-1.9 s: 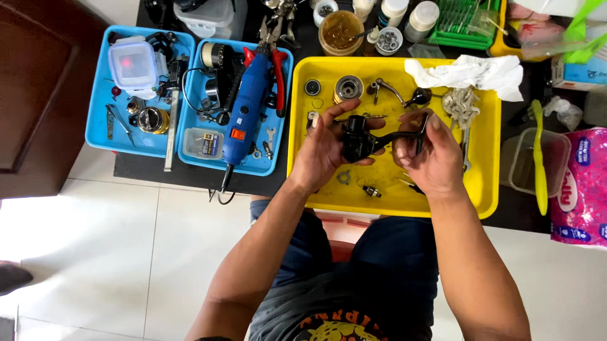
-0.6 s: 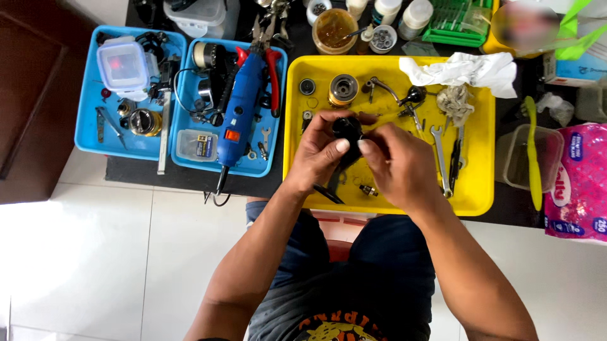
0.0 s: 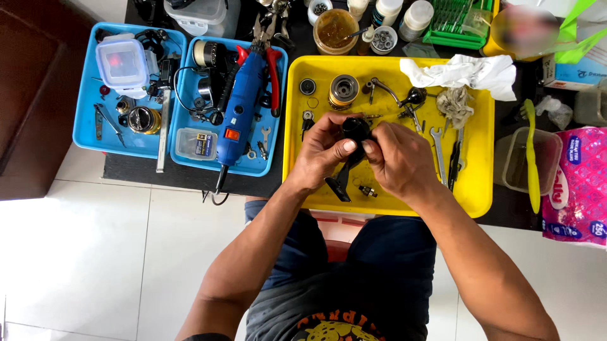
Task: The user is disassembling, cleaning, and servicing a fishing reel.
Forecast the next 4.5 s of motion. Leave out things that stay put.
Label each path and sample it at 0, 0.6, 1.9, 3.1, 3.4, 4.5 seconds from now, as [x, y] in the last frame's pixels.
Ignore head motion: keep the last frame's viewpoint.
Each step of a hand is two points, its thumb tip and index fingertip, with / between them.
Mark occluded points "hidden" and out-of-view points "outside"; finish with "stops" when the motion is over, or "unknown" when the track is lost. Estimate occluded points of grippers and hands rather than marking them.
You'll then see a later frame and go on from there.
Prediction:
black fishing reel body: [353, 145] [351, 143] [356, 149] [318, 143] [319, 152] [335, 142]
left hand: [354, 141]/[355, 118] [354, 140]/[355, 123] [358, 148]/[355, 127] [303, 122]/[343, 113] [304, 131]/[346, 123] [323, 131]/[335, 113]
right hand: [363, 146]/[376, 143] [365, 153]/[376, 144] [369, 156]/[371, 151] [366, 164]/[365, 153] [363, 170]/[365, 162] [347, 211]/[360, 160]

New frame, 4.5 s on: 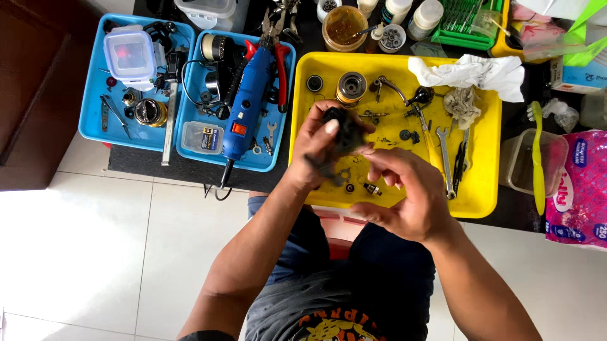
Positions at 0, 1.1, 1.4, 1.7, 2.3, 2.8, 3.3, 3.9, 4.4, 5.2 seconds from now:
black fishing reel body: [341, 137] [398, 145] [405, 146] [403, 135] [347, 128] [341, 127] [333, 128] [340, 137] [346, 139] [356, 143]
yellow-handled screwdriver: [430, 142] [430, 142] [430, 142] [430, 142] [430, 142] [430, 142] [461, 145] [521, 161] [461, 156] [449, 154]
left hand: [330, 126]/[342, 109] [367, 145]/[370, 114] [373, 145]/[376, 117] [375, 136]/[377, 117] [337, 104]/[365, 95] [326, 105]/[354, 93] [312, 109]/[343, 104] [326, 122]/[356, 106] [342, 133]/[362, 113] [358, 132]/[373, 121]
right hand: [352, 206]/[367, 155] [494, 149]/[486, 140] [506, 152]/[489, 126] [473, 127]/[462, 115] [420, 146]/[432, 115] [484, 131]/[492, 123] [429, 155]/[442, 157] [458, 186]/[466, 168] [427, 178]/[428, 164] [418, 167]/[432, 165]

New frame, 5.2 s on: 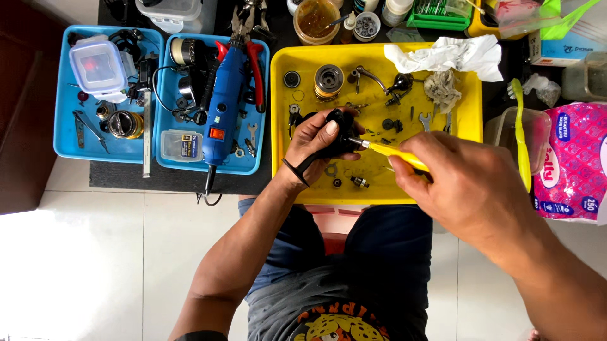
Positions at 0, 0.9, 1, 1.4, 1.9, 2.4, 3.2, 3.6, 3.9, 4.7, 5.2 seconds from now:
black fishing reel body: [337, 137] [369, 150] [370, 150] [366, 148] stops
yellow-handled screwdriver: [394, 154] [431, 157] [433, 156] [426, 155] [416, 150] [400, 145] [396, 150] [397, 147] [405, 152] [405, 149] [402, 149]
left hand: [337, 126]/[352, 113] [389, 150]/[383, 131] [388, 150]/[382, 131] [380, 146]/[379, 132] [368, 148]/[374, 128] [366, 160]/[373, 130] [369, 156]/[373, 136] [373, 153]/[375, 135] stops
right hand: [398, 157]/[412, 154] [423, 157]/[442, 146] [423, 156]/[442, 145] [413, 153]/[431, 142] [403, 148]/[420, 138] [383, 144]/[401, 135] [383, 145]/[402, 144] [393, 148]/[403, 148] [397, 149]/[410, 150] [395, 146]/[405, 144] [392, 148]/[402, 147]

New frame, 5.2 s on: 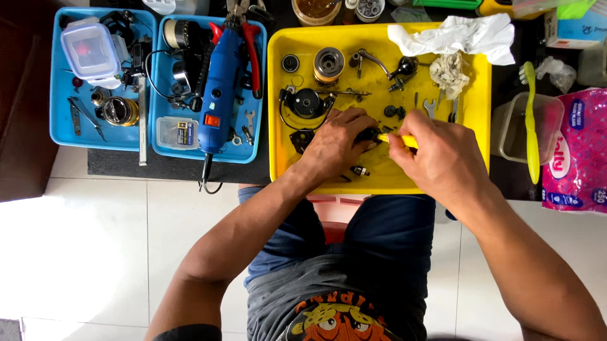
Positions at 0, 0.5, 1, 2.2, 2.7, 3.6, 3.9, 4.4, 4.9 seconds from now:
black fishing reel body: [366, 137] [365, 139] [369, 139] [348, 107] [367, 99] [363, 114] [361, 117] [348, 130] [340, 117]
yellow-handled screwdriver: [402, 140] [398, 142] [431, 143] [445, 133] stops
left hand: [374, 144]/[377, 125] [375, 146]/[380, 129] [373, 149]/[377, 123] [345, 106]/[338, 78] [356, 115]/[354, 79] [336, 125]/[332, 103] [333, 128]/[325, 101] [335, 117]/[352, 104] [319, 114]/[329, 87]
right hand: [393, 139]/[403, 138] [385, 141]/[395, 142] [423, 137]/[445, 139] [392, 153]/[373, 141] [385, 138]/[374, 135] [400, 117]/[394, 95] [400, 121]/[389, 102] [386, 125]/[377, 116] [478, 57]/[486, 40]

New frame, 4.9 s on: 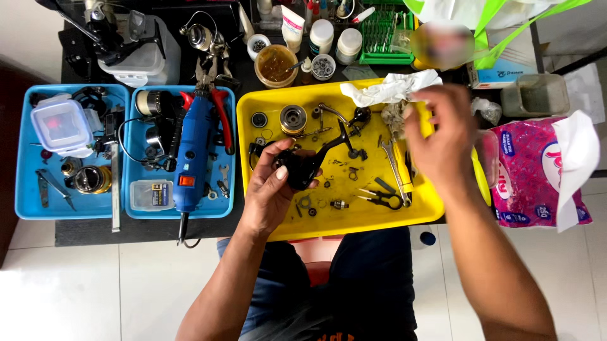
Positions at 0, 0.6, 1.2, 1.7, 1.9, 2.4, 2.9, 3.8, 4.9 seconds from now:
black fishing reel body: [303, 168] [293, 159] [291, 159] [293, 161] [289, 164] [272, 169] [290, 169] [288, 164] [286, 162]
small clear plastic bag: [406, 42] [406, 42] [401, 40] [404, 39] [401, 35] [311, 171] [310, 179] stops
thin wooden toothpick: hidden hidden [407, 41] [412, 38] [412, 35] [321, 168] [313, 175] hidden hidden
left hand: [284, 168]/[291, 141] [274, 165]/[279, 142] [275, 164]/[278, 141] [276, 166]/[279, 141] [272, 168]/[277, 144] [245, 174]/[250, 147] [271, 167]/[269, 154] [285, 167]/[267, 153] [286, 167]/[267, 151]
right hand: [411, 109]/[415, 96] [409, 34]/[414, 12] [410, 53]/[415, 34] [421, 46]/[427, 33] [421, 45]/[423, 37] [327, 175]/[329, 167] [320, 177]/[323, 171] [320, 177]/[321, 173] [338, 166]/[329, 161]

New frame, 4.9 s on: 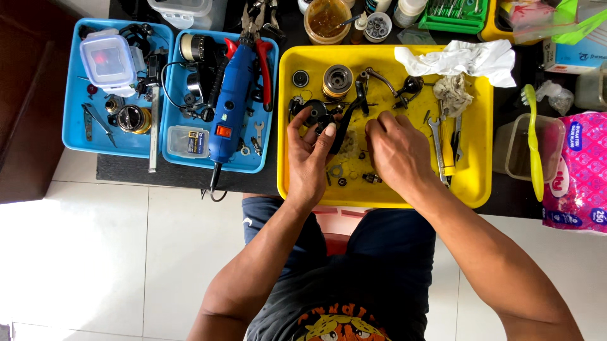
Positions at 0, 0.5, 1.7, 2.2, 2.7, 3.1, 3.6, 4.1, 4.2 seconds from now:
black fishing reel body: [330, 123] [333, 122] [316, 124] [315, 123] [309, 129] [306, 126] [314, 123] stops
small clear plastic bag: [353, 144] [354, 145] [348, 143] [348, 143] [348, 143] [348, 143] [370, 130] [481, 0] outside
left hand: [330, 128]/[311, 110] [331, 126]/[312, 110] [296, 130]/[283, 110] [297, 130]/[285, 109] [289, 135]/[278, 114] [287, 135]/[276, 114] [289, 128]/[290, 102] [293, 134]/[294, 104] [295, 135]/[296, 104]
right hand: [382, 136]/[372, 130] [373, 142]/[371, 140] [375, 136]/[371, 134] [375, 136]/[375, 131] [365, 138]/[361, 131] [357, 127]/[348, 121] [390, 135]/[385, 130] [499, 15]/[504, 8] outside

